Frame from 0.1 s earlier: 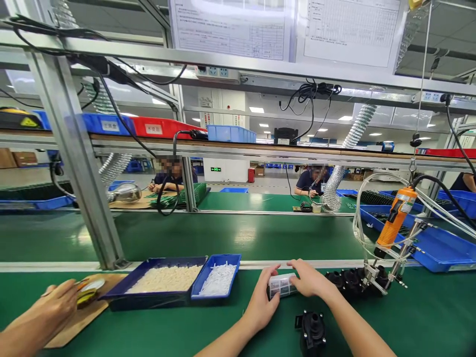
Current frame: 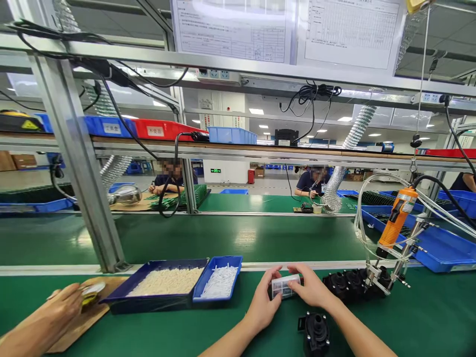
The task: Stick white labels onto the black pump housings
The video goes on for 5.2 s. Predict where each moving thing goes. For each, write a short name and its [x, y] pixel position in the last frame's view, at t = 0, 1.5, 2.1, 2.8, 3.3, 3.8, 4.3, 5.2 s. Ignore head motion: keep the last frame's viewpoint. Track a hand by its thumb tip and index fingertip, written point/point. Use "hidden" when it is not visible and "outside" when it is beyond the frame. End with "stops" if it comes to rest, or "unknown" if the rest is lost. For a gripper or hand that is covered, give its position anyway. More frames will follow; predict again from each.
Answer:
roll of white labels: [286, 286] [286, 293] [283, 291] [285, 290] [286, 297] [283, 291] [284, 290] [285, 285]
black pump housing: [315, 333] [315, 333] [315, 333] [315, 333] [315, 333] [315, 333] [315, 333] [301, 331]
small white label: hidden hidden hidden hidden [290, 258] [290, 258] [286, 261] [309, 275]
left hand: [279, 298]/[282, 268] [281, 287]/[283, 281] [279, 282]/[283, 280] [281, 278]/[281, 279] [284, 282]/[287, 279] [290, 302]/[289, 273] [294, 302]/[290, 272] [291, 318]/[305, 292]
right hand: [292, 284]/[287, 270] [288, 282]/[290, 282] [294, 280]/[290, 280] [295, 279]/[296, 264] [292, 287]/[288, 271] [296, 287]/[286, 278] [295, 291]/[282, 282] [311, 337]/[305, 304]

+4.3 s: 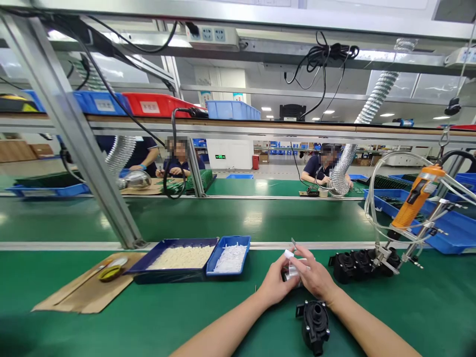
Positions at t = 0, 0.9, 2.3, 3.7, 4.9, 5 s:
black pump housing: [315, 324] [313, 304] [308, 281] [305, 278] [309, 281] [308, 284]
small white label: hidden [313, 271] [313, 293] [310, 295] [309, 303] [308, 307]
small white label: [293, 241] [317, 254] [317, 245] [311, 247] [320, 244] [317, 246]
left hand: [301, 277]/[298, 251] [299, 291]/[312, 269] [309, 286]/[305, 267] [308, 285]/[306, 268] [306, 296]/[305, 270] [307, 303]/[306, 273]
right hand: [302, 268]/[290, 260] [318, 308]/[313, 279] [323, 286]/[321, 257] [321, 289]/[308, 268] [313, 311]/[320, 251] [322, 316]/[322, 255]

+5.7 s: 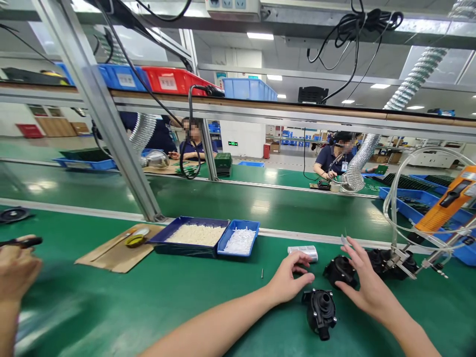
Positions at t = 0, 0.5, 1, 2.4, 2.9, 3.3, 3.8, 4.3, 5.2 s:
black pump housing: [341, 272] [327, 275] [317, 275] [313, 275] [313, 273] [313, 273] [312, 273] [315, 274] [321, 339]
small white label: [344, 240] [335, 241] [329, 249] [334, 245] [330, 251] [331, 250] [326, 250] [328, 245] [322, 271]
left hand: [316, 280]/[313, 263] [320, 300]/[316, 256] [315, 295]/[317, 259] [315, 276]/[311, 259] [314, 274]/[310, 258] [314, 273]/[311, 259] [313, 273]/[310, 258] [316, 281]/[312, 261] [311, 277]/[327, 288]
right hand: [343, 275]/[342, 247] [325, 283]/[336, 246] [312, 309]/[331, 255] [326, 272]/[335, 249] [319, 277]/[332, 254] [320, 278]/[333, 254] [321, 284]/[325, 254] [313, 286]/[330, 247] outside/[326, 280]

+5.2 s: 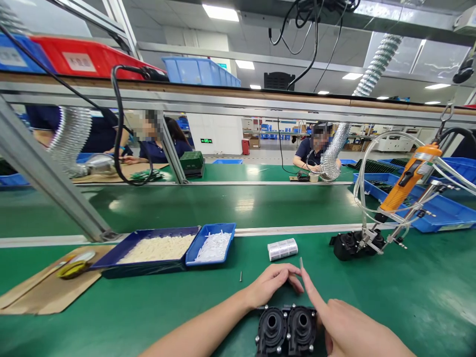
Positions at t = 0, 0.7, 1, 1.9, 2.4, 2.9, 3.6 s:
black pump housing: [344, 246] [335, 252] [303, 277] [292, 263] stops
small white label: [301, 262] [337, 218] [320, 228] [298, 273] stops
right hand: [321, 351]/[305, 270] [327, 259]/[335, 222] [309, 285]/[318, 235] [300, 263]/[303, 276] [296, 267]/[298, 277] [297, 268]/[297, 276] [295, 273]/[296, 278]

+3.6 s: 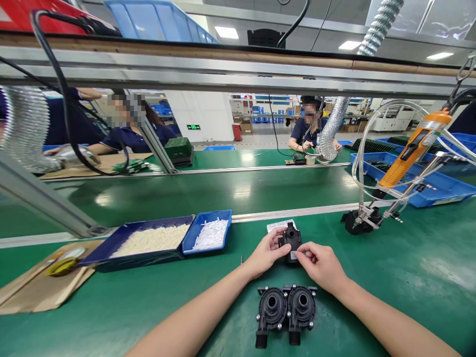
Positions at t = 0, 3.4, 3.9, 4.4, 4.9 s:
roll of white labels: [280, 226] [280, 226] [280, 226] [280, 226] [283, 236]

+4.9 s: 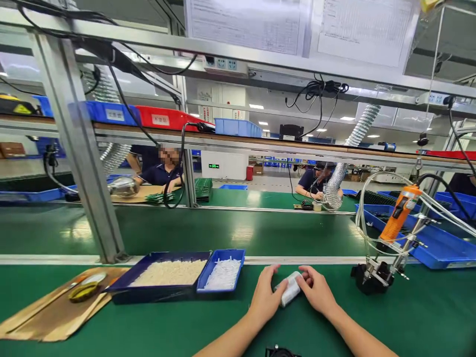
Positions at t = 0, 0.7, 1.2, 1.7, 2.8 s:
left hand: [285, 281]/[283, 268] [290, 289]/[287, 268] [291, 282]/[289, 281] [290, 280]/[289, 284] [292, 280]/[290, 285]
right hand: [299, 277]/[298, 270] [302, 282]/[301, 271] [301, 280]/[298, 277] [301, 279]/[298, 283] [302, 280]/[299, 267]

